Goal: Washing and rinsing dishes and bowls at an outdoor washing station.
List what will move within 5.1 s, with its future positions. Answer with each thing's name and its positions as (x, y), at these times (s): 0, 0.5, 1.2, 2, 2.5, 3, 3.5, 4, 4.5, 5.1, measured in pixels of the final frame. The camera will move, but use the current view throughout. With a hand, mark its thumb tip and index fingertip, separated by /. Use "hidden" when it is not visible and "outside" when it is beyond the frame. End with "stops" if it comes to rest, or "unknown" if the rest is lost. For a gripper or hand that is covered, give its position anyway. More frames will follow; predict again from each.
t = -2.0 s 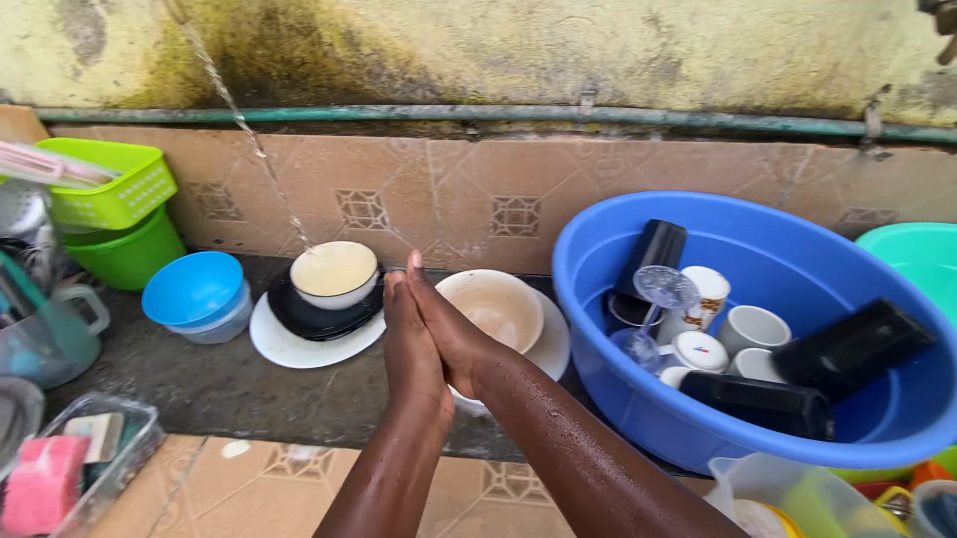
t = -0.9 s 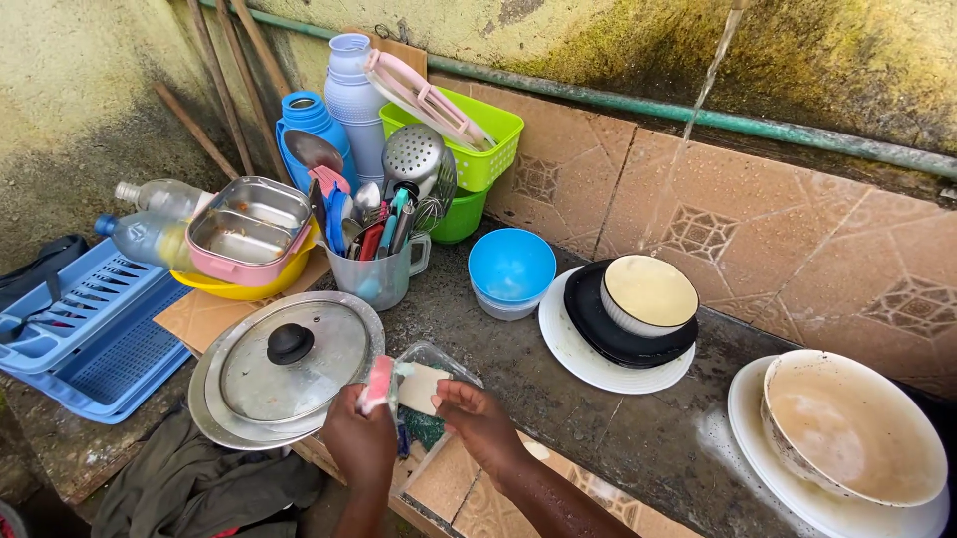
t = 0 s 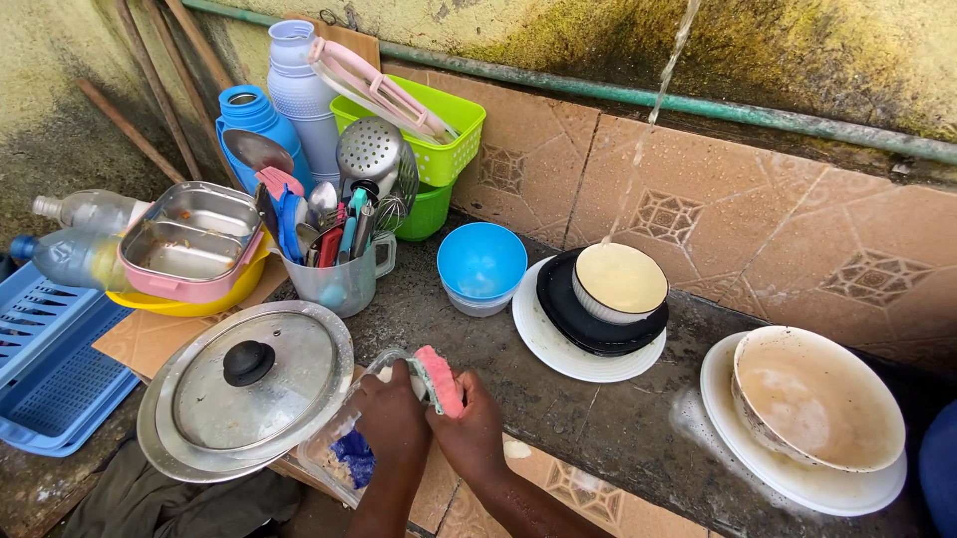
pink and green sponge: (437, 380) (649, 257) (639, 267) (629, 421) (583, 431) (481, 474) (613, 319) (570, 300) (584, 298) (630, 296)
cream bar of soap: (401, 378) (631, 250) (588, 239) (587, 362) (596, 438) hidden hidden hidden hidden hidden
white ribbed bowl with dark rim: (619, 282) (619, 282) (619, 282) (619, 282) (619, 282) (619, 282) (619, 282) (566, 319) (610, 314) (639, 331)
left hand: (418, 395)/(403, 372) (628, 278)/(604, 236) (598, 259)/(566, 254) (590, 349)/(554, 340) (602, 412)/(557, 375) (445, 358)/(413, 340) (548, 314)/(535, 295) (501, 323)/(507, 319) (532, 317)/(539, 317) (578, 313)/(578, 300)
right hand: (432, 410)/(451, 401) (616, 262)/(591, 254) (606, 287)/(582, 265) (608, 377)/(580, 356) (584, 385)/(551, 363) (471, 385)/(449, 364) (619, 314)/(612, 309) (581, 341)/(576, 341) (628, 338)/(644, 320) (641, 359)/(665, 337)

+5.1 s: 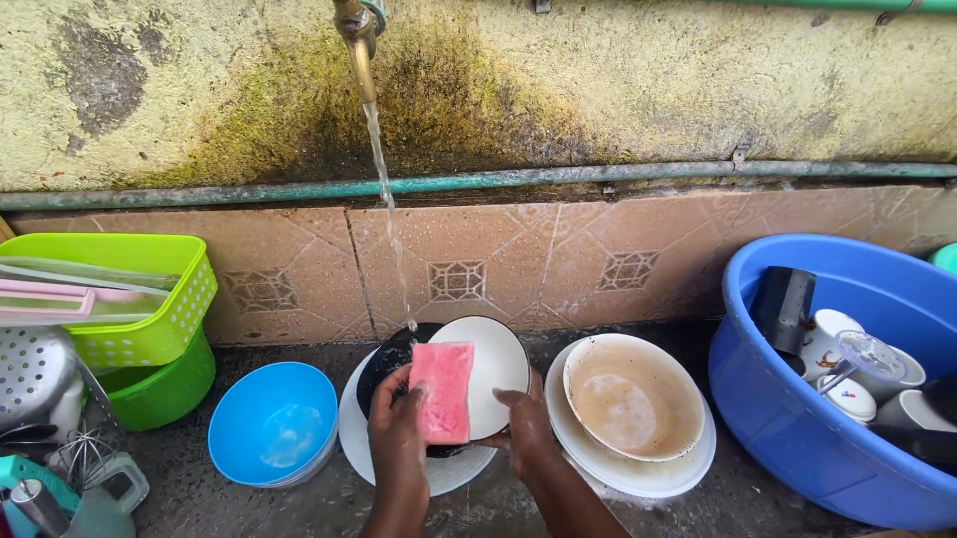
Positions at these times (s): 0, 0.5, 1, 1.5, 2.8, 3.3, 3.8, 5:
pink and green sponge: (441, 392) (479, 457) hidden hidden (445, 412) (469, 441) (441, 458) (446, 500)
white ribbed bowl with dark rim: (484, 374) (459, 421) (455, 428) (438, 447) (438, 487) (440, 465) (437, 443) (445, 476)
left hand: (416, 389)/(413, 370) (464, 493)/(485, 463) (498, 491)/(500, 473) (499, 484)/(491, 462) (421, 461)/(460, 446) (469, 494)/(482, 450) (462, 482)/(448, 456) outside/(446, 519)
right hand: (496, 404)/(512, 364) (513, 382)/(504, 369) (502, 395)/(502, 388) (489, 396)/(485, 397) (480, 408)/(463, 430) (490, 412)/(471, 416) (482, 407)/(476, 396) (485, 408)/(469, 416)

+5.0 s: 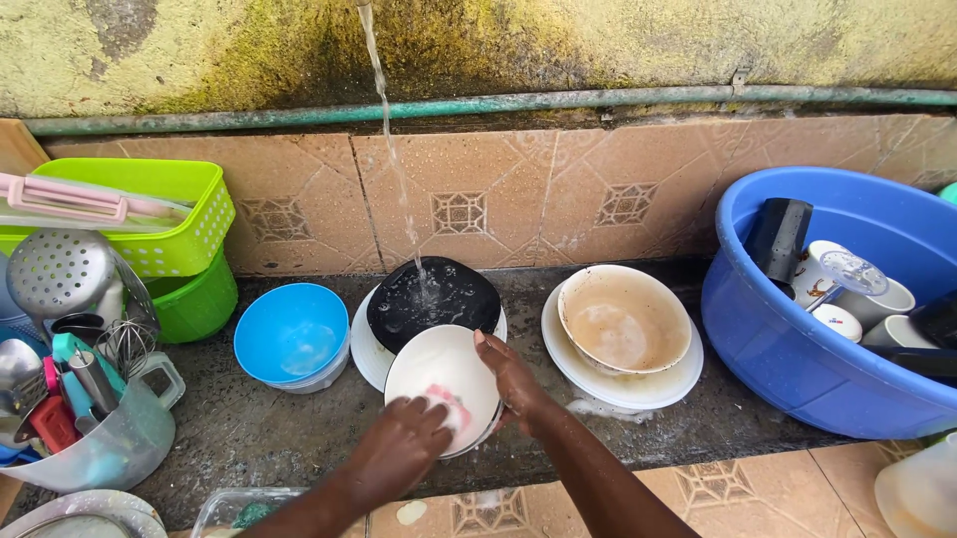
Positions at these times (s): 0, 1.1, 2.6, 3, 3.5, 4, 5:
pink and green sponge: (444, 409) (432, 397) (471, 387) (432, 362) hidden hidden (464, 346)
white ribbed bowl with dark rim: (443, 387) (445, 400) (435, 372) (445, 385) (438, 383) (444, 402) (415, 389)
left hand: (431, 441)/(444, 425) (405, 445)/(428, 427) (468, 422)/(467, 378) (402, 416)/(435, 386) (481, 439)/(480, 408) (425, 382)/(430, 359) (486, 371)/(467, 335)
right hand: (478, 326)/(465, 341) (472, 339)/(470, 338) (479, 320)/(460, 332) (476, 333)/(453, 358) (484, 329)/(481, 336) (484, 330)/(448, 355) (502, 345)/(477, 365)

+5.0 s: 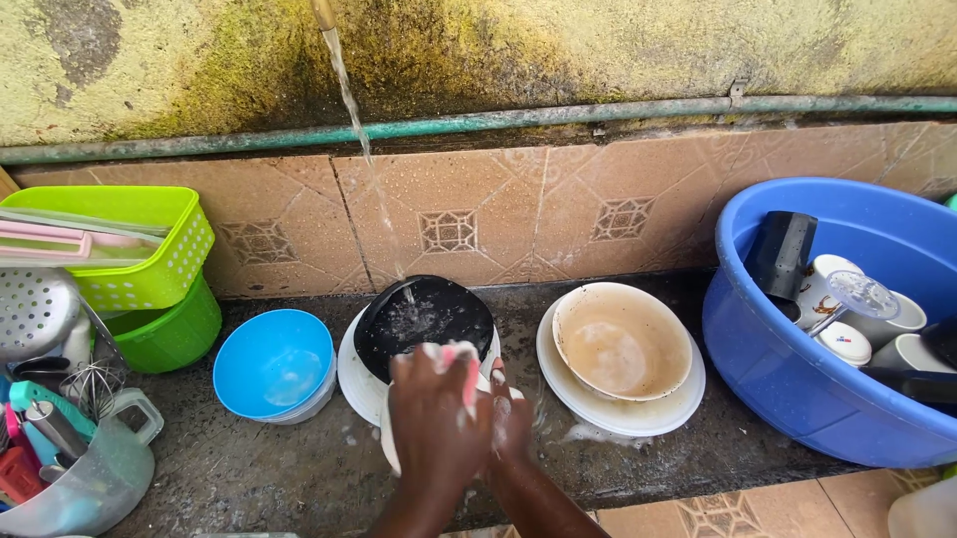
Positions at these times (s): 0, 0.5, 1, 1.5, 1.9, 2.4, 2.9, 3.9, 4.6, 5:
pink and green sponge: (461, 374) (468, 362) (381, 348) (428, 370) (464, 297) (371, 347) (423, 358) (370, 360) (414, 300) (416, 304)
white ribbed bowl with dark rim: (411, 415) (417, 414) (447, 379) (443, 344) (422, 363) (444, 341) (456, 366) (443, 391) (438, 384) (429, 386)
left hand: (483, 400)/(463, 361) (493, 381)/(470, 345) (376, 351)/(379, 342) (468, 398)/(439, 364) (466, 294)/(454, 283) (383, 360)/(367, 334) (435, 373)/(428, 346) (381, 361)/(377, 358) (430, 300)/(418, 300) (412, 299)/(418, 314)
right hand: (501, 369)/(477, 389) (496, 354)/(478, 375) (519, 336)/(459, 338) (491, 342)/(469, 332) (483, 335)/(456, 327) (516, 333)/(480, 320) (502, 352)/(488, 340) (505, 363)/(474, 356) (484, 364)/(469, 355) (490, 369)/(472, 355)

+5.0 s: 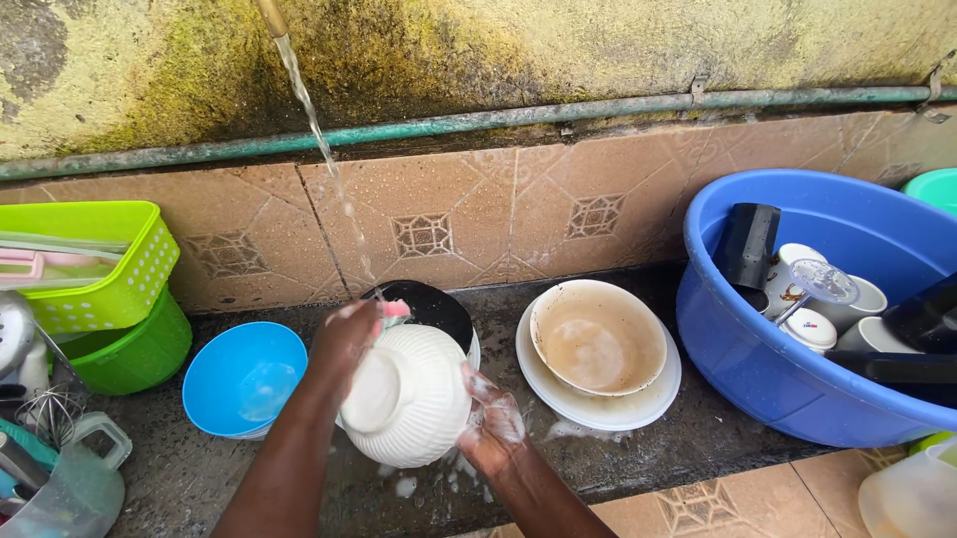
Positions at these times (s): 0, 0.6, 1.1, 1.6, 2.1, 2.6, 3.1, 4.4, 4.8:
pink and green sponge: (390, 312) (470, 337) (382, 423) (458, 398) (382, 373) (420, 434) (284, 495) hidden hidden
white ribbed bowl with dark rim: (407, 395) (413, 355) (417, 345) (407, 356) (417, 423) (392, 423) (276, 462) (386, 305) (361, 322)
left hand: (386, 308)/(393, 322) (483, 392)/(483, 352) (353, 376)/(379, 347) (455, 415)/(460, 362) (401, 420)/(408, 400) (422, 451)/(403, 414) (278, 518)/(275, 497) (359, 317)/(370, 311) (350, 352)/(354, 334)
right hand: (467, 373)/(450, 361) (485, 357)/(464, 349) (495, 341)/(470, 328) (480, 367)/(458, 381) (481, 373)/(459, 359) (424, 385)/(416, 375) (313, 429)/(324, 409) (422, 298)/(408, 311) (406, 317)/(410, 281)

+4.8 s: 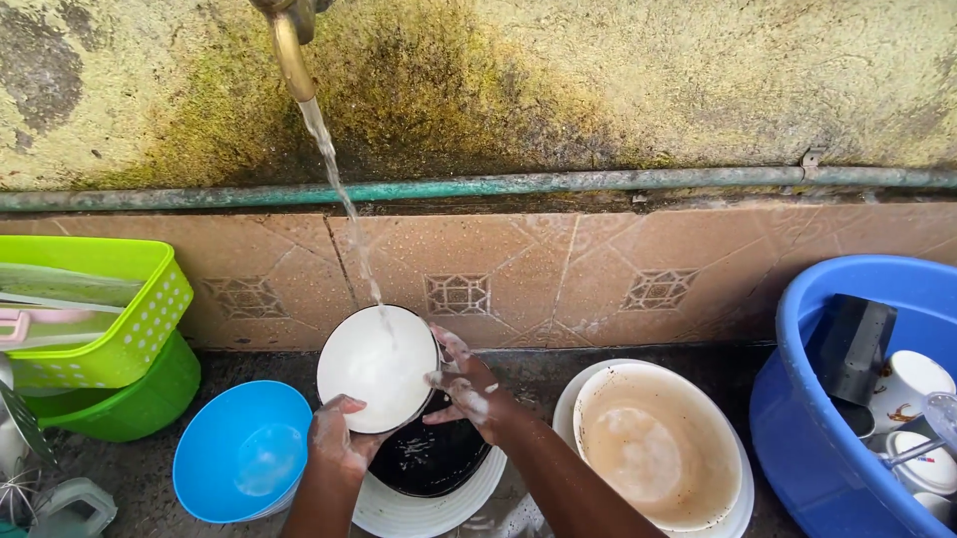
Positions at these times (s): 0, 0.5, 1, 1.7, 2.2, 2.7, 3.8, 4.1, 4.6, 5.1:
white ribbed bowl with dark rim: (378, 369) (400, 383) (408, 382) (400, 383) (422, 387) (416, 383) (408, 377) (383, 380) (387, 369) (427, 362)
left hand: (363, 401)/(370, 375) (371, 393)/(385, 389) (375, 397)/(391, 387) (374, 394)/(394, 390) (390, 361)/(403, 370) (416, 319)/(378, 327) (409, 261)/(395, 273) (419, 295)/(436, 302) (411, 298)/(397, 316) (410, 308)/(401, 327)
right hand: (429, 376)/(437, 329) (453, 372)/(457, 348) (446, 396)/(448, 343) (450, 454)/(429, 433) (448, 445)/(459, 433) (438, 402)/(431, 381) (441, 352)/(418, 345) (428, 347)/(402, 343) (437, 344)/(406, 333) (489, 359)/(475, 342)

